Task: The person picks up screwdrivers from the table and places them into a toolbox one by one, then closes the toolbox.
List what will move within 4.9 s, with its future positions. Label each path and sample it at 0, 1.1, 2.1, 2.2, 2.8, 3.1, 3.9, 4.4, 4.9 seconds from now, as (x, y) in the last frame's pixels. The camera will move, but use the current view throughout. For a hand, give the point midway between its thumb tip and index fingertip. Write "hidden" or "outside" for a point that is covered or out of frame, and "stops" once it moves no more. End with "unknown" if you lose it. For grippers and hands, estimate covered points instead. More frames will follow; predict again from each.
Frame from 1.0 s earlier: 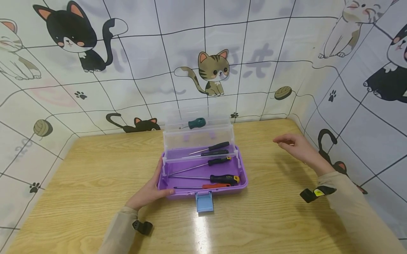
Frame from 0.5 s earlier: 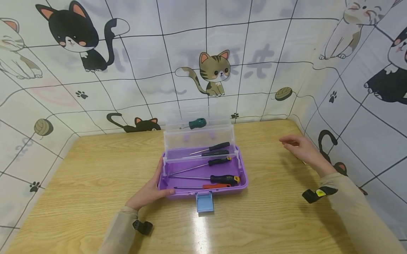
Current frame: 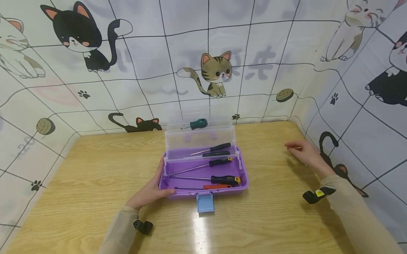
small black screwdriver bit holder: hidden (290, 149) (289, 152) (288, 152) (278, 149) (272, 146) (260, 139) (255, 135) (249, 133)
right hand: (290, 146) (296, 148) (294, 153) (293, 153) (283, 150) (277, 147) (264, 139) (260, 136) (253, 134)

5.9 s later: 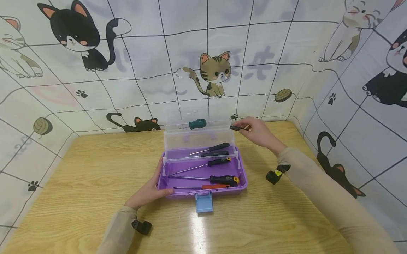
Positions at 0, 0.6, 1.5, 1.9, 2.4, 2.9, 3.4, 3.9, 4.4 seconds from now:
small black screwdriver bit holder: (236, 128) (231, 127) (222, 123) (215, 124) (208, 125) (211, 130) stops
right hand: (240, 128) (235, 127) (225, 123) (218, 124) (212, 124) (214, 124) (220, 125) (227, 125) (236, 125)

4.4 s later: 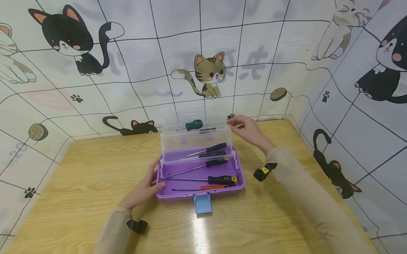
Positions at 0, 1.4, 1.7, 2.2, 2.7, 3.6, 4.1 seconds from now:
left hand: (165, 170) (163, 144) (167, 141) (168, 144) (168, 143) (164, 140) (162, 137)

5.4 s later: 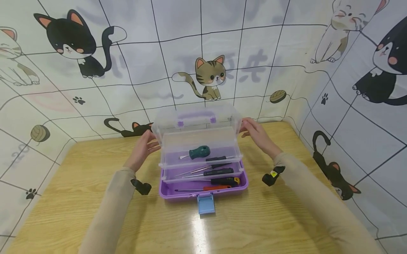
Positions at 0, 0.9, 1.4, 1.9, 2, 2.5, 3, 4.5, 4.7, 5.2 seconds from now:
left hand: (158, 132) (157, 129) (159, 134) (160, 139) (161, 141) (162, 147) (165, 149) (172, 159) (172, 156) (175, 149)
right hand: (243, 123) (241, 123) (240, 125) (242, 128) (242, 129) (241, 130) (243, 133) (242, 150) stops

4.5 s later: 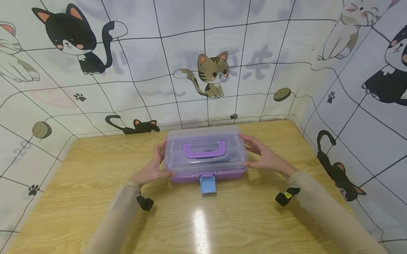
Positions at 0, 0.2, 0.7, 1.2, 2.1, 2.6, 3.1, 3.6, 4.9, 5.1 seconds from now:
left hand: (174, 158) (174, 155) (176, 148) stops
right hand: (245, 150) (245, 150) (245, 147) (244, 175) (218, 185) (217, 178) (216, 177) (215, 174) (213, 176) (212, 175)

